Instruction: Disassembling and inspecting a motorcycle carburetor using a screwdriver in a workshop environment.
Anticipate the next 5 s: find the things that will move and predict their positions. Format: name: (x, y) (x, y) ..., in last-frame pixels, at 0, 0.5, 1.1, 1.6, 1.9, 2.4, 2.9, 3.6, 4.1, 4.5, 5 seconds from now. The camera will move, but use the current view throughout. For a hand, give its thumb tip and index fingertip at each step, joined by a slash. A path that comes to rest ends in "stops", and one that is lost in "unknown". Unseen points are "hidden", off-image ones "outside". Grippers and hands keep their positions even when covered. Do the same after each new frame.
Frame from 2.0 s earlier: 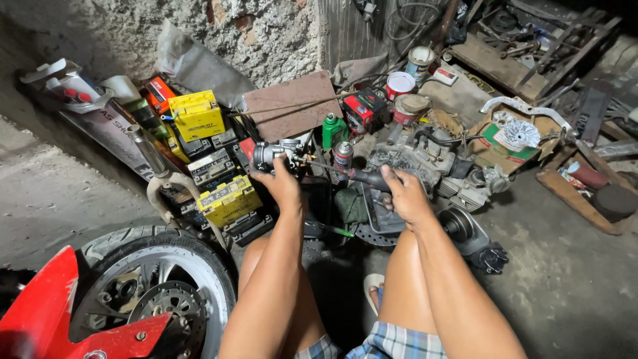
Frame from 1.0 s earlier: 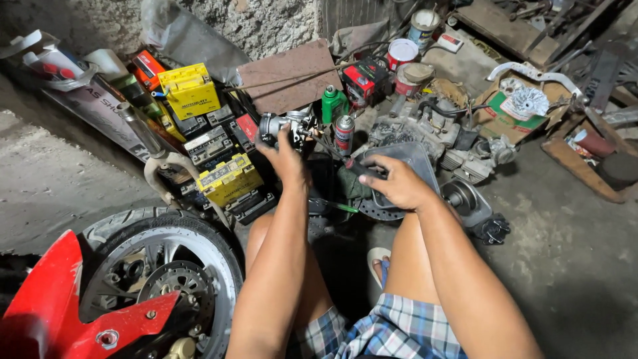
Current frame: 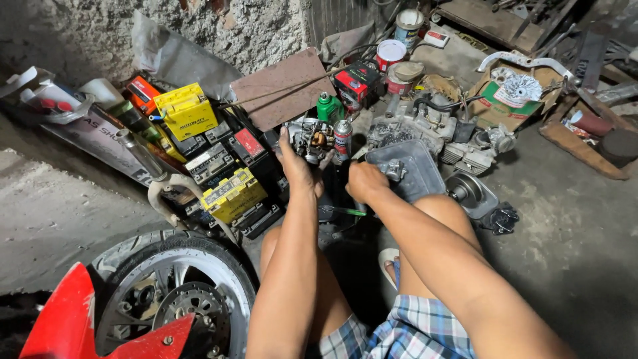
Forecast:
metal carburetor body: (310, 140) (322, 136) (334, 137) (339, 135) (344, 134) (375, 131) (395, 115) (360, 131) (348, 133) (345, 129) (350, 134)
silver carburetor float bowl: (395, 171) (395, 171) (395, 171) (395, 171) (395, 171) (395, 171) (395, 171) (395, 171) (395, 171) (376, 168) (396, 120)
left hand: (282, 120)/(278, 139) (285, 115)/(303, 131) (292, 115)/(323, 128) (298, 115)/(328, 124) (310, 117)/(338, 125) (349, 113)/(366, 125) (364, 119)/(369, 112) (349, 123)/(361, 123) (338, 115)/(344, 139) (329, 118)/(332, 141) (334, 128)/(348, 130)
right hand: (352, 184)/(359, 169) (360, 172)/(362, 180) (357, 163)/(359, 165) (372, 139)/(370, 130) (362, 144)/(361, 115) (381, 142)/(391, 112) (401, 115)/(415, 93) (414, 114)/(413, 109) (383, 177)/(390, 164) (379, 181)/(388, 167) (411, 113)/(396, 94)

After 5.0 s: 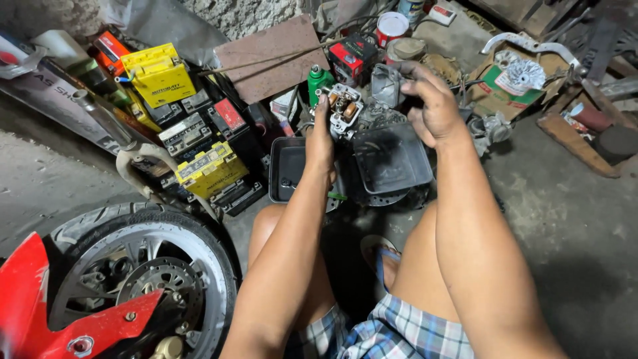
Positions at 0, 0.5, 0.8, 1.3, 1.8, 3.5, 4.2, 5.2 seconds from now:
metal carburetor body: (340, 109) (348, 108) (333, 112) (336, 116) (329, 109) hidden (329, 111) (324, 117)
silver carburetor float bowl: (387, 85) (369, 86) (337, 95) (319, 106) (329, 104) hidden (325, 99) (319, 113)
left hand: (322, 100)/(339, 104) (336, 102)/(331, 122) (332, 108)/(323, 113) (322, 92)/(326, 107) (342, 96)/(310, 112) unknown
right hand: (410, 89)/(395, 66) (373, 91)/(382, 79) (344, 97)/(370, 87) (342, 121)/(351, 81) (347, 123)/(352, 82) (394, 178)/(396, 171) (375, 168)/(378, 162) (395, 81)/(395, 82)

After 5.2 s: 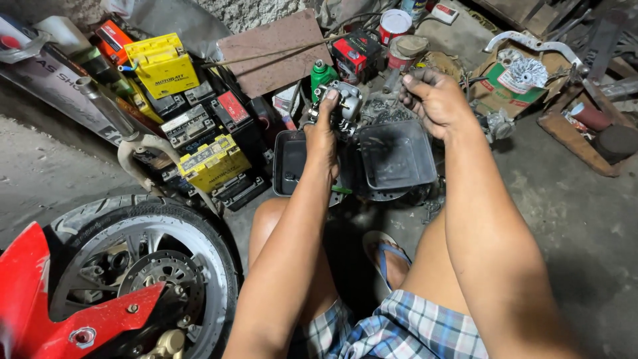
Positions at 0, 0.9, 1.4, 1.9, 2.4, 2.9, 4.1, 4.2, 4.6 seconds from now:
metal carburetor body: (335, 112) (319, 117) (314, 115) (309, 115) (308, 115) (278, 107) (266, 112) stops
silver carburetor float bowl: (345, 99) (332, 107) (327, 106) (323, 107) (321, 107) (295, 96) (275, 95) stops
left hand: (333, 88)/(312, 105) (333, 114)/(299, 116) (338, 117)/(305, 115) (338, 112)/(313, 115) (333, 108)/(294, 106) (281, 82)/(273, 110) (272, 92)/(257, 122) (272, 93)/(257, 122) (258, 91)/(253, 123)
right hand: (406, 78)/(406, 80) (336, 93)/(339, 78) (338, 98)/(339, 82) (332, 95)/(332, 86) (334, 95)/(335, 84) (327, 104)/(322, 90) (284, 117)/(285, 115) (284, 119)/(285, 117) (337, 95)/(335, 94)

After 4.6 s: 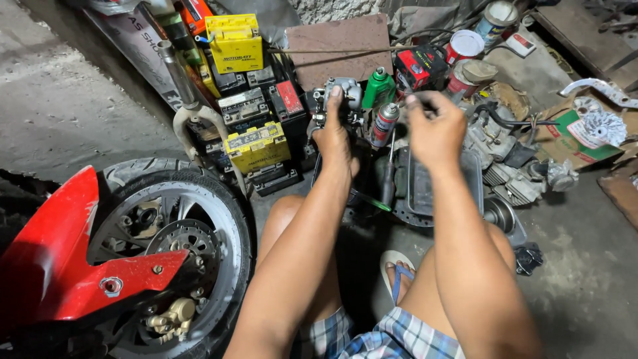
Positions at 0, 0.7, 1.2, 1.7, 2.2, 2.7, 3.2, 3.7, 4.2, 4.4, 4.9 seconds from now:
black and red screwdriver: (389, 177) (386, 187) (404, 115) (427, 88) (426, 96) (429, 99) (431, 96) (433, 98) (435, 74) (438, 72) (441, 70)
silver carburetor float bowl: (345, 93) (350, 90) (355, 94) (358, 94) (360, 96) (360, 97) (361, 96) (364, 98) (364, 102) stops
left hand: (338, 87)/(317, 116) (344, 85)/(327, 106) (348, 88)/(321, 105) (363, 92)/(321, 99) (367, 95)/(323, 99) (366, 102)/(325, 100) (367, 103)/(326, 101) (373, 106)/(325, 103) (373, 108)/(327, 103) (376, 109)/(325, 103) (378, 113)/(327, 104)
right hand: (411, 106)/(409, 104) (389, 171)/(396, 168) (404, 130)/(412, 117) (434, 112)/(442, 87) (443, 109)/(452, 92) (452, 111)/(458, 92) (455, 107)/(464, 89) (456, 114)/(463, 93) (467, 81)/(474, 45) (469, 52)/(485, 44) (477, 53)/(492, 57)

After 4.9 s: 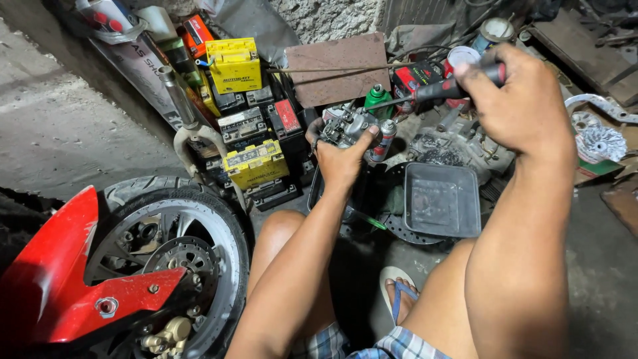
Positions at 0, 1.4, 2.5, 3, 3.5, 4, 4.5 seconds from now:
black and red screwdriver: (431, 92) (412, 80) (424, 117) (425, 120) (423, 120) (428, 122) (425, 117)
silver carburetor float bowl: (360, 124) (361, 125) (349, 131) (352, 132) (349, 131) (351, 133) (350, 120)
left hand: (372, 132)/(322, 123) (368, 131)/(324, 125) (372, 141)/(311, 118) (372, 143)/(314, 120) (369, 142)/(311, 122) (369, 143)/(311, 122) (346, 125)/(319, 127)
right hand: (464, 76)/(478, 79) (431, 75)/(456, 51) (459, 109)/(462, 115) (463, 105)/(467, 114) (456, 110)/(462, 114) (461, 109)/(469, 129) (460, 113)/(463, 109)

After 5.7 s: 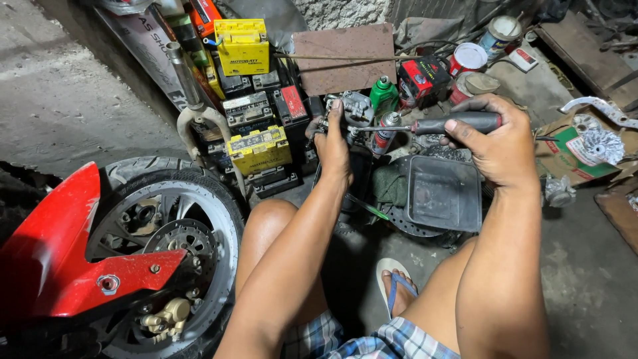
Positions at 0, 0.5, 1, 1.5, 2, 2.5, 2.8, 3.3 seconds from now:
left hand: (335, 108)/(329, 117) (341, 108)/(323, 120) (351, 111)/(314, 119) (348, 109)/(309, 115) (348, 112)/(308, 115) (345, 110)/(303, 113) stops
right hand: (451, 130)/(459, 111) (452, 143)/(457, 114) (452, 123)/(462, 116) (454, 133)/(458, 116) (461, 117)/(461, 136) (446, 136)/(453, 129) (448, 130)/(453, 137) (446, 133)/(456, 141)

